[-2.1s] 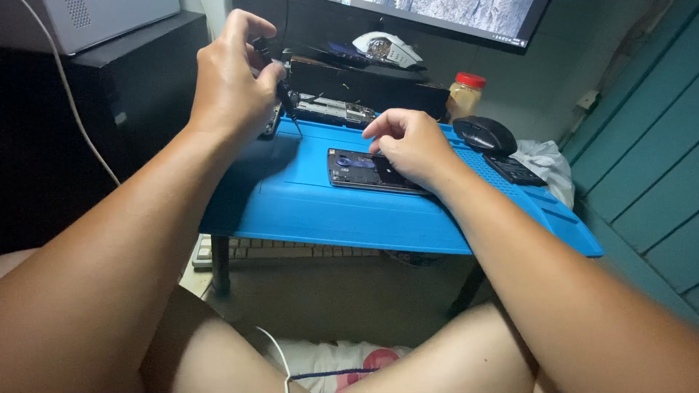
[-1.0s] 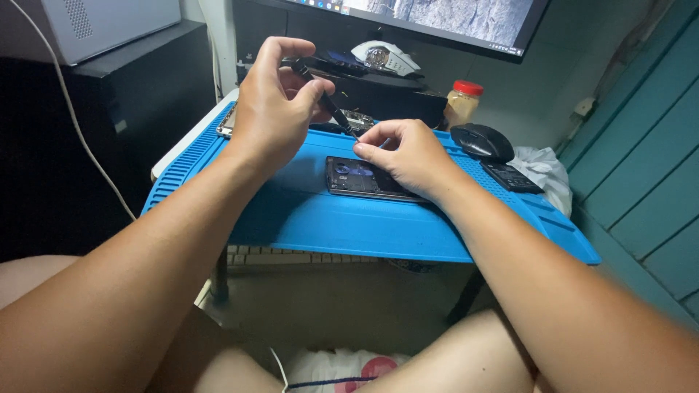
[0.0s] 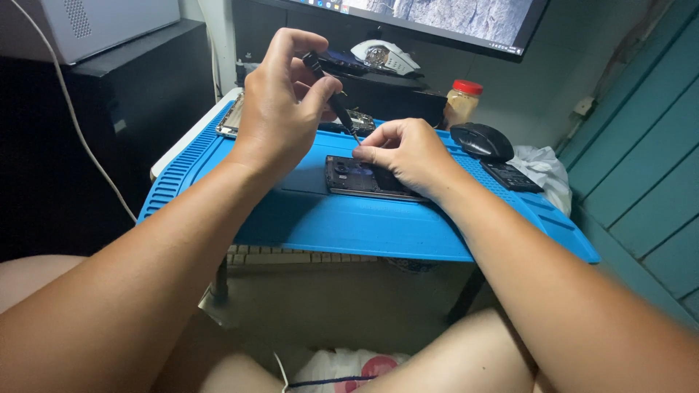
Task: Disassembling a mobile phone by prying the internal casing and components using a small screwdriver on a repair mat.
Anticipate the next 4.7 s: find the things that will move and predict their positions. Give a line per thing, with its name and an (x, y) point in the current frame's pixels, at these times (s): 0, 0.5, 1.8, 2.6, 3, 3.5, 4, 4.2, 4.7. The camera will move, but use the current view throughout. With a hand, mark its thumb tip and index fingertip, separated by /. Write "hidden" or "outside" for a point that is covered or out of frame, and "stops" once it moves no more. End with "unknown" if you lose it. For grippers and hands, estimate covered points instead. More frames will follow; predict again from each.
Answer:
small black precision screwdriver: (333, 99) (334, 100) (336, 100) (316, 87) (332, 108) (336, 115) (337, 111) stops
left hand: (336, 80)/(326, 51) (334, 77)/(323, 47) (334, 77)/(324, 50) (321, 47)/(308, 11) (343, 78)/(333, 40) (348, 85)/(345, 51) (347, 87)/(347, 55) (351, 93)/(355, 56) (357, 103)/(360, 53)

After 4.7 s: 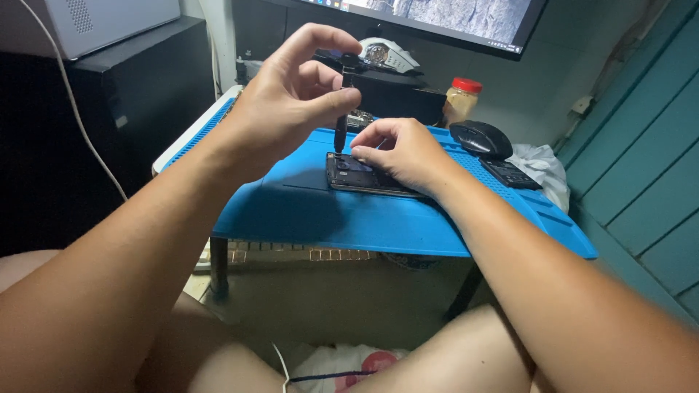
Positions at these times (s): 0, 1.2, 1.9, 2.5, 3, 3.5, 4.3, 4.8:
small black precision screwdriver: (344, 107) (343, 106) (347, 108) (348, 109) (339, 108) (290, 100) (269, 100) (289, 89)
left hand: (358, 99)/(361, 49) (359, 97)/(356, 53) (359, 91)/(365, 57) (364, 102)/(367, 57) (356, 101)/(355, 53) (292, 75)/(285, 38) (267, 78)/(254, 43) (286, 68)/(268, 34)
right hand: (352, 153)/(352, 152) (352, 152)/(352, 154) (352, 152)/(352, 154) (352, 152)/(353, 153) (353, 149)/(352, 152) (341, 160)/(343, 165) (339, 179)/(346, 183) (348, 153)/(345, 144)

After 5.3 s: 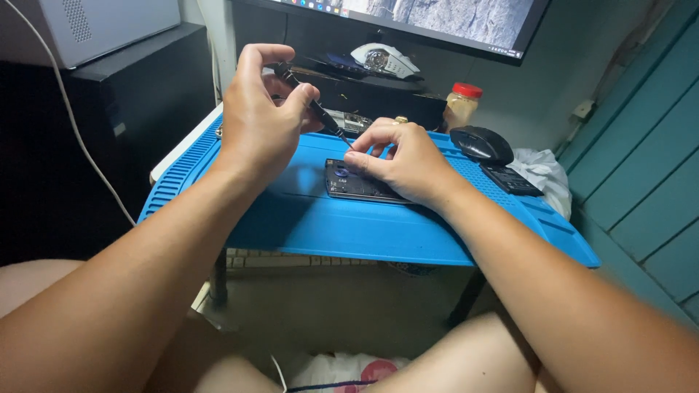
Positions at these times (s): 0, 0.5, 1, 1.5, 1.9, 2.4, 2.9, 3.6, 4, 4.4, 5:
small black precision screwdriver: (315, 107) (316, 108) (318, 108) (319, 106) (325, 102) (362, 118) (368, 124) (348, 133) (348, 143) stops
left hand: (309, 87)/(292, 56) (312, 88)/(293, 56) (314, 87)/(297, 57) (320, 87)/(302, 52) (327, 73)/(303, 35) (370, 103)/(355, 58) (376, 111)/(368, 65) (350, 101)/(324, 88) (355, 111)/(329, 99) (356, 118)/(328, 102) (355, 109)/(331, 98)
right hand: (345, 160)/(351, 161) (347, 159)/(356, 165) (346, 159)/(357, 167) (345, 161)/(358, 166) (359, 143)/(369, 155) (381, 128)/(381, 156) (376, 129)/(381, 152) (374, 131)/(379, 141) (372, 132)/(376, 142) (376, 134)/(377, 137) (370, 134)/(377, 144)

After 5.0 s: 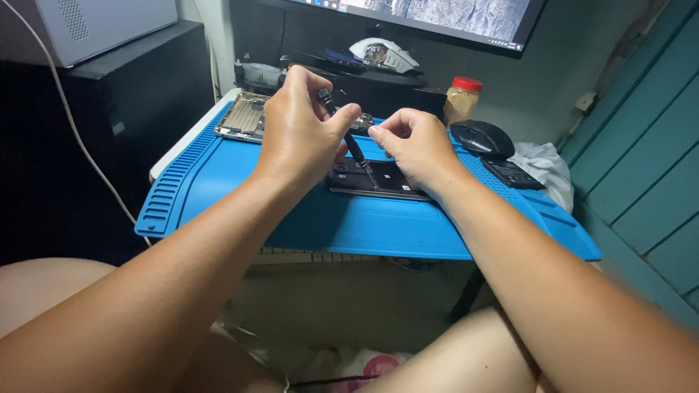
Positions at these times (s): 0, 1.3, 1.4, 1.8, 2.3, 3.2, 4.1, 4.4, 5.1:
small black precision screwdriver: (348, 139) (312, 104) (312, 105) (313, 110) (313, 104) (314, 104) (372, 120) (375, 124) (383, 122)
left hand: (355, 104)/(331, 93) (304, 69)/(277, 63) (303, 70)/(276, 64) (306, 76)/(279, 68) (305, 70)/(277, 62) (308, 71)/(280, 60) (387, 102)/(369, 62) (393, 104)/(376, 64) (395, 106)/(399, 67)
right hand: (370, 129)/(377, 139) (350, 150)/(354, 148) (350, 152)/(352, 150) (349, 153)/(352, 154) (352, 148)/(357, 152) (352, 148)/(357, 150) (378, 123)/(381, 147) (379, 126)/(380, 142) (366, 143)/(372, 148)

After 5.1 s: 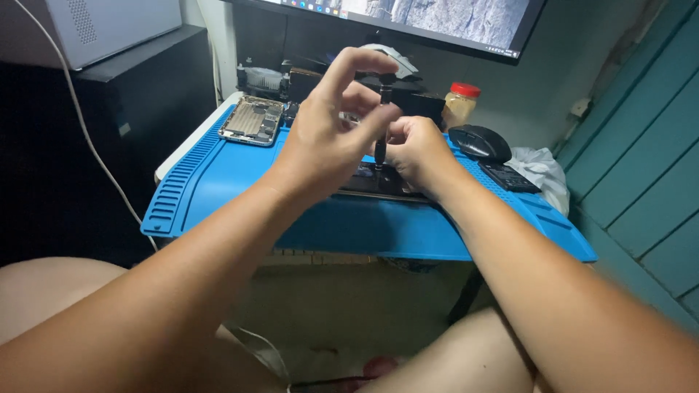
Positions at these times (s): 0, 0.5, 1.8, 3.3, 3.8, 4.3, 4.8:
small black precision screwdriver: (382, 127) (388, 126) (390, 127) (329, 97) (329, 101) (334, 103) (349, 111)
left hand: (394, 111)/(398, 74) (382, 116)/(408, 70) (394, 120)/(414, 75) (321, 81)/(290, 48) (324, 88)/(295, 55) (333, 90)/(311, 53) (348, 97)/(336, 52)
right hand: (365, 147)/(371, 152) (361, 149)/(359, 127) (369, 146)/(368, 142) (356, 147)/(369, 147) (357, 148)/(370, 148) (355, 149)/(367, 150) (402, 109)/(389, 122)

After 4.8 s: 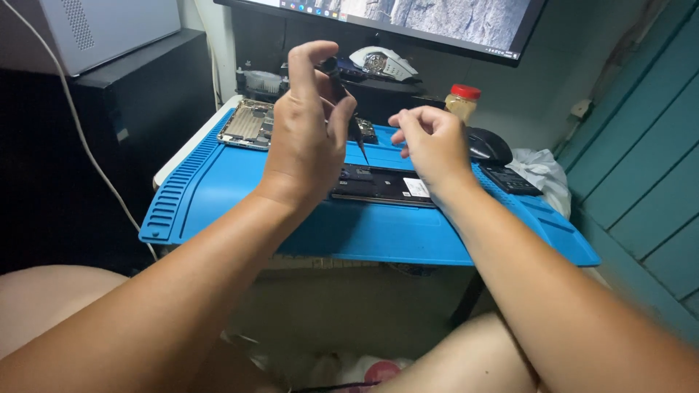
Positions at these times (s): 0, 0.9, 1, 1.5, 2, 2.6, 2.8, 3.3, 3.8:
small black precision screwdriver: (348, 114) (365, 127) (365, 126) (382, 127) stops
left hand: (347, 99)/(335, 54) (366, 115)/(364, 67) (366, 116)/(367, 67) (390, 115)/(401, 74) (392, 115)/(401, 74) (389, 115)/(400, 74) (375, 114)/(402, 73) (390, 117)/(400, 76) (390, 115)/(398, 75)
right hand: (402, 111)/(389, 124) (388, 169)/(383, 168) stops

